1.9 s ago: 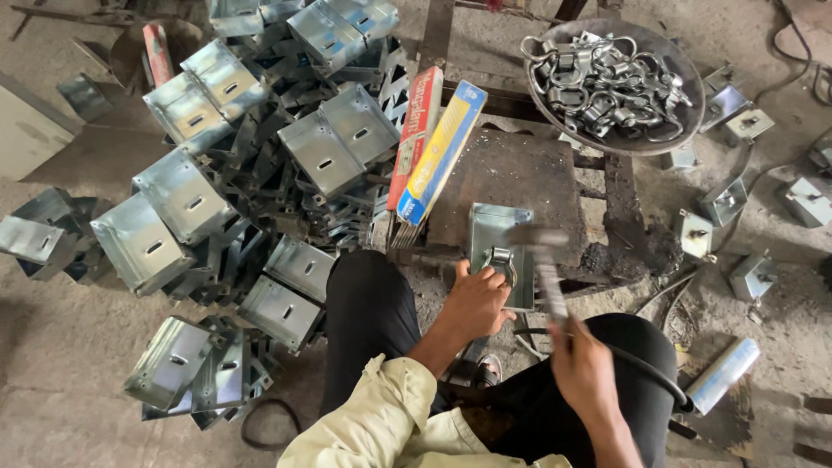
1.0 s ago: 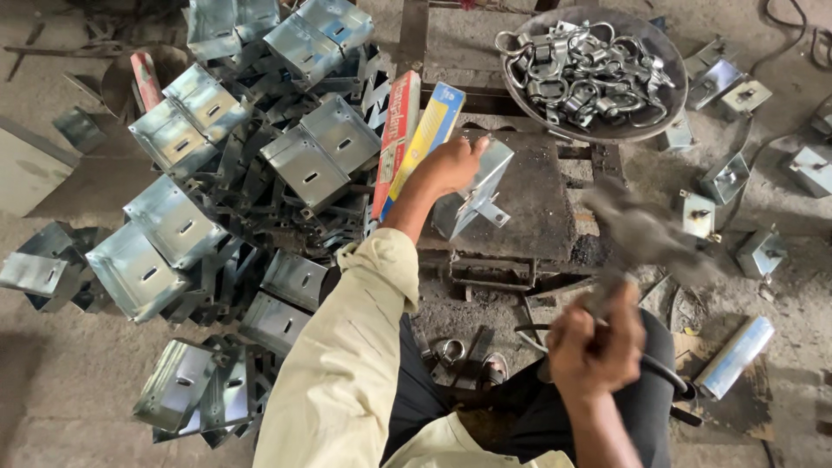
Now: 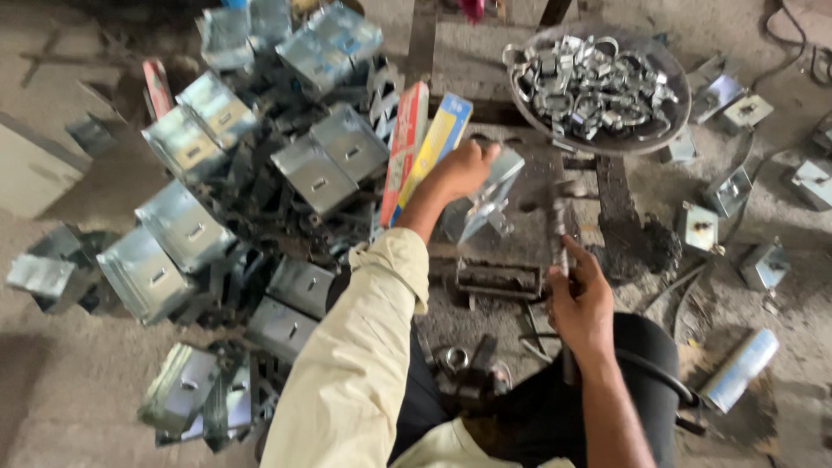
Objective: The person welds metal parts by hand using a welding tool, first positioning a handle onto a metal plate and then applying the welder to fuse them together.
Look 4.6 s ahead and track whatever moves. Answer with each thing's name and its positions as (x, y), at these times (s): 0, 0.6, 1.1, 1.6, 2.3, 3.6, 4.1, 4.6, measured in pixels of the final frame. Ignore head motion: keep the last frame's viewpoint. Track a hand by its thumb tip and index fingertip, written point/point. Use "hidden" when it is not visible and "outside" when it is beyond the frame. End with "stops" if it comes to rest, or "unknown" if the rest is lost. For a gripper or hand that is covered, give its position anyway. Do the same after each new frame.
galvanized metal box with ring handle: (487, 194) (504, 204) stops
welding electrode holder with cable: (693, 409) (693, 409) (693, 409) (743, 372) (558, 268) (554, 258) (553, 259) (559, 262)
left hand: (497, 146)/(483, 167) (486, 261)/(477, 271) (493, 193)/(492, 187) (495, 192)/(500, 184) stops
right hand: (553, 271)/(565, 239) (580, 256)/(584, 233) (696, 440)/(656, 453) (789, 390)/(751, 365) (515, 286)/(567, 271) (515, 282)/(566, 265) (510, 282)/(564, 261) (516, 284)/(570, 266)

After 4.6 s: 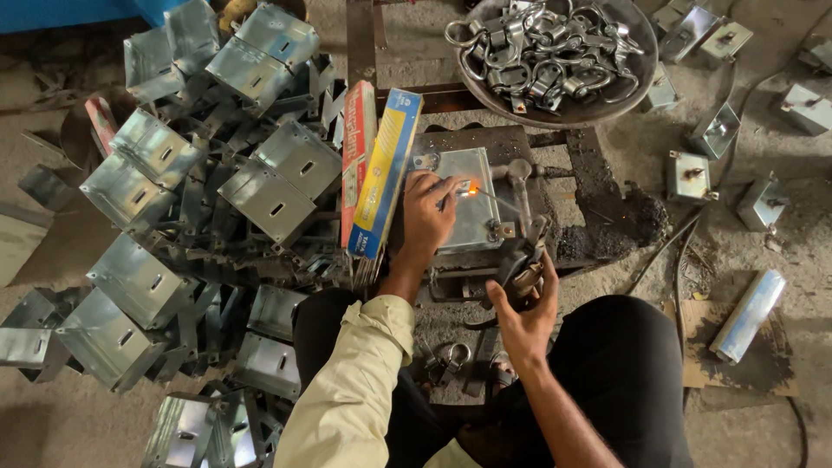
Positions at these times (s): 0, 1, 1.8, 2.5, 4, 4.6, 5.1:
galvanized metal box with ring handle: (465, 199) (465, 199) (465, 199) (472, 217) (486, 270) (490, 268) (474, 210)
welding electrode holder with cable: (523, 266) (514, 269) (755, 375) (722, 430) outside outside (708, 416)
left hand: (453, 190)/(457, 175) (451, 190)/(459, 177) (459, 190)/(460, 177) (506, 259)/(432, 239) (416, 308)/(507, 322) (426, 308)/(505, 312) (435, 254)/(420, 179)
right hand: (490, 286)/(546, 253) (482, 290)/(539, 251) (810, 386)/(762, 344) (724, 364)/(713, 354) (507, 238)/(527, 176) (649, 368)/(723, 365) (703, 440)/(682, 437)

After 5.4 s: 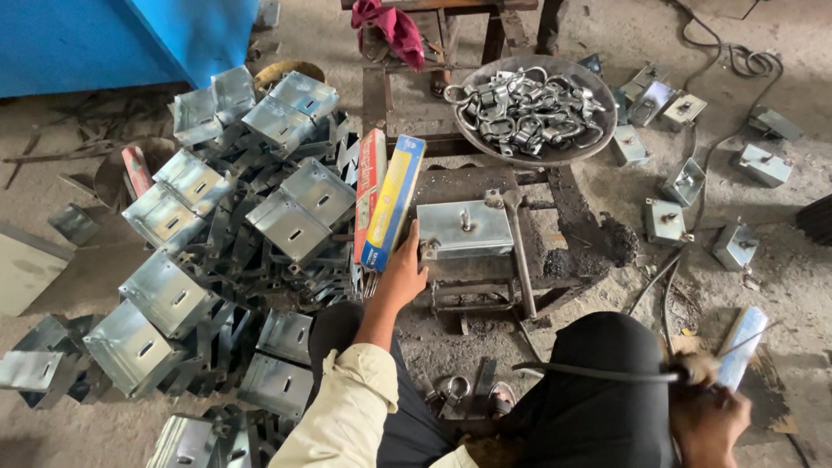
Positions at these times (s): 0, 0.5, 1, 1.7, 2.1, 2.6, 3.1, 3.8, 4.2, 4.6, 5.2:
welding electrode holder with cable: (699, 377) (590, 304) (533, 283) (543, 278) (537, 277) (539, 278) (539, 280) (536, 280) (569, 271) (452, 276) (448, 269)
left hand: (426, 267)/(411, 216) (423, 268)/(409, 242) (408, 266)/(399, 249) (410, 268)/(403, 255) (412, 272)/(405, 258) (416, 274)/(408, 258) (416, 273)/(407, 259) (415, 276)/(408, 259) (412, 267)/(404, 256) (382, 256)/(376, 247) (373, 254)/(365, 245)
right hand: (735, 383)/(715, 367) (575, 327)/(597, 306) (505, 301)/(557, 267) (506, 299)/(555, 268) (500, 304)/(546, 269) (501, 305)/(543, 270) (507, 310)/(544, 275) (503, 306)/(541, 270) (550, 297)/(588, 264) (468, 314)/(457, 271) (467, 304)/(453, 265)

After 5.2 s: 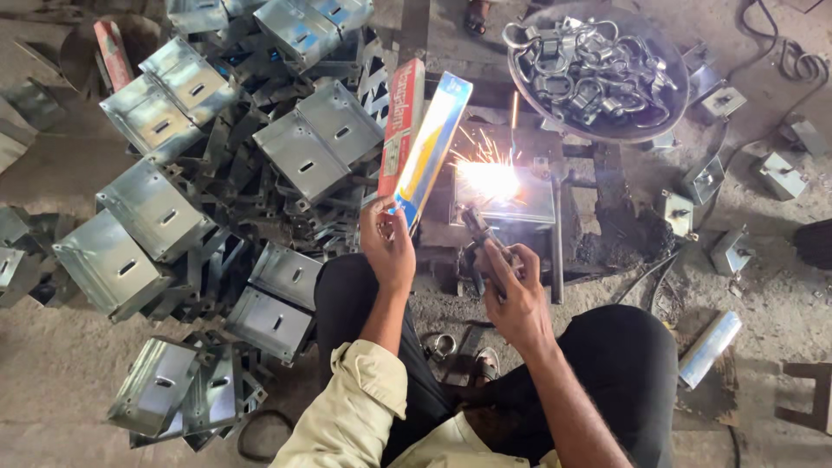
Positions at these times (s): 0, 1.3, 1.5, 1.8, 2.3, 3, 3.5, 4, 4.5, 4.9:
galvanized metal box with ring handle: (504, 195) (504, 195) (504, 195) (504, 195) (504, 195) (504, 195) (494, 216) (528, 186) (749, 155) (749, 155)
welding electrode holder with cable: (490, 250) (496, 252) (495, 253) (500, 256) (642, 268) (677, 418) (697, 418) stops
left hand: (398, 211)/(391, 199) (377, 210)/(374, 201) (376, 209)/(374, 201) (381, 208)/(377, 201) (390, 205)/(391, 198) (445, 248)/(450, 157) (446, 255)/(443, 180) (525, 237)/(493, 229) (523, 219)/(498, 169) (237, 374)/(210, 366)
right hand: (490, 285)/(489, 243) (496, 286)/(506, 241) (496, 287)/(506, 242) (499, 289)/(505, 244) (607, 297)/(658, 278) (694, 409)/(658, 421) (591, 342)/(582, 350) (545, 347)/(533, 359) (541, 358)/(532, 364) (527, 353)/(518, 355)

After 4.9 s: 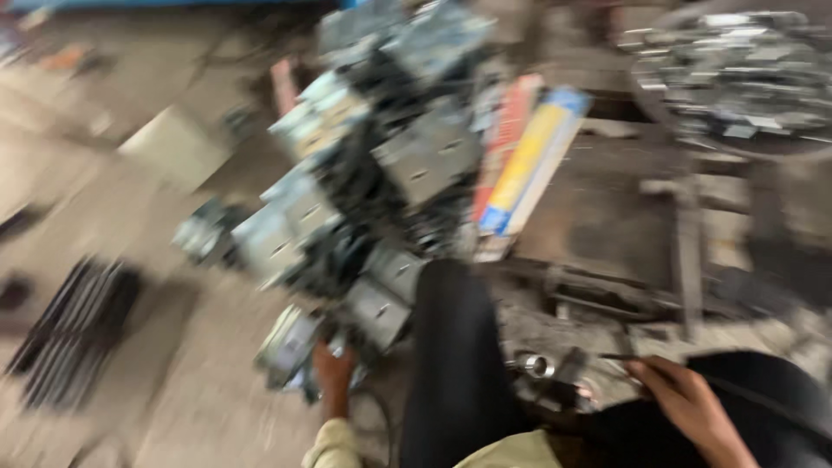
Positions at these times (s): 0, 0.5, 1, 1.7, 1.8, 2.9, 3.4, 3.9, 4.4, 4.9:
galvanized metal box with slot: (377, 312) (377, 312) (330, 304) (636, 255) (636, 253) (605, 312) (603, 285) (590, 292) (614, 281) (614, 281)
steel ring handle with bracket: hidden hidden hidden hidden hidden hidden hidden hidden (628, 334) (626, 291)
left hand: (352, 339)/(332, 330) (391, 338)/(392, 331) (305, 296)/(288, 293) (594, 296)/(635, 300) (583, 287)/(617, 291) (610, 286)/(615, 267) (609, 278)/(617, 248) (595, 253)/(603, 238) (632, 315)/(629, 305) (639, 304)/(631, 287)
right hand: (641, 368)/(629, 370) (603, 356)/(600, 355) (613, 339)/(604, 332) (689, 331)/(678, 323) (689, 332)/(679, 324) (755, 137)/(789, 113) unknown

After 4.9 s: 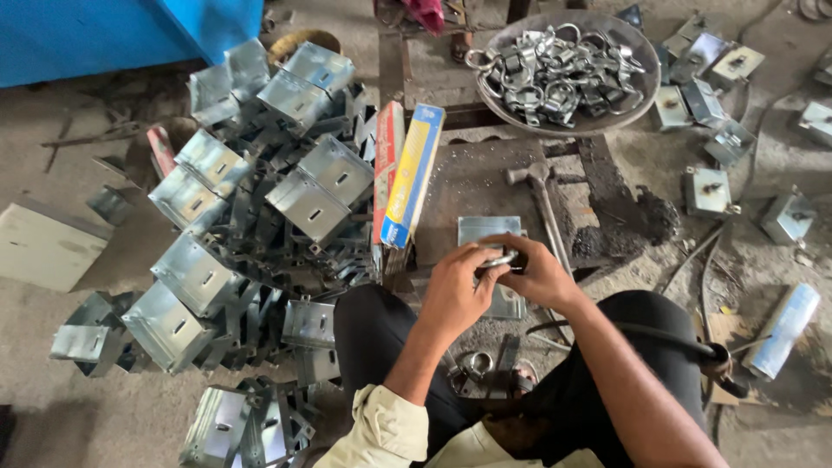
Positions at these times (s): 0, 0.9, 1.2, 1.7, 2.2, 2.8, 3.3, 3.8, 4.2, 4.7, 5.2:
ball-peen hammer: (547, 214) (548, 224) (561, 233) (657, 373) (589, 257) (550, 274) (541, 263) (582, 295) (569, 228) (524, 213) (561, 207)
galvanized metal box with slot: (491, 260) (490, 268) (490, 265) (496, 258) (492, 255) (491, 251) (486, 245) (478, 180) (465, 184) stops
steel ring handle with bracket: (498, 259) (489, 275) (490, 269) (497, 264) (497, 261) (492, 253) (482, 250) hidden hidden hidden hidden
left hand: (505, 265)/(496, 253) (519, 319)/(498, 296) (520, 324)/(502, 281) (524, 314)/(507, 277) (521, 310)/(505, 278) (519, 310)/(506, 269) (513, 306)/(496, 271) (476, 158)/(470, 187) (463, 133)/(454, 167) (465, 130)/(458, 162) (460, 138)/(456, 160)
right hand: (495, 275)/(485, 235) (554, 283)/(566, 283) (554, 296)/(553, 289) (564, 354)/(559, 354) (566, 273)/(575, 270) (558, 305)/(559, 319) (554, 280)/(552, 293) (575, 302)/(583, 265) (546, 254)/(561, 216) (523, 219)/(528, 186) (542, 229)/(556, 190)

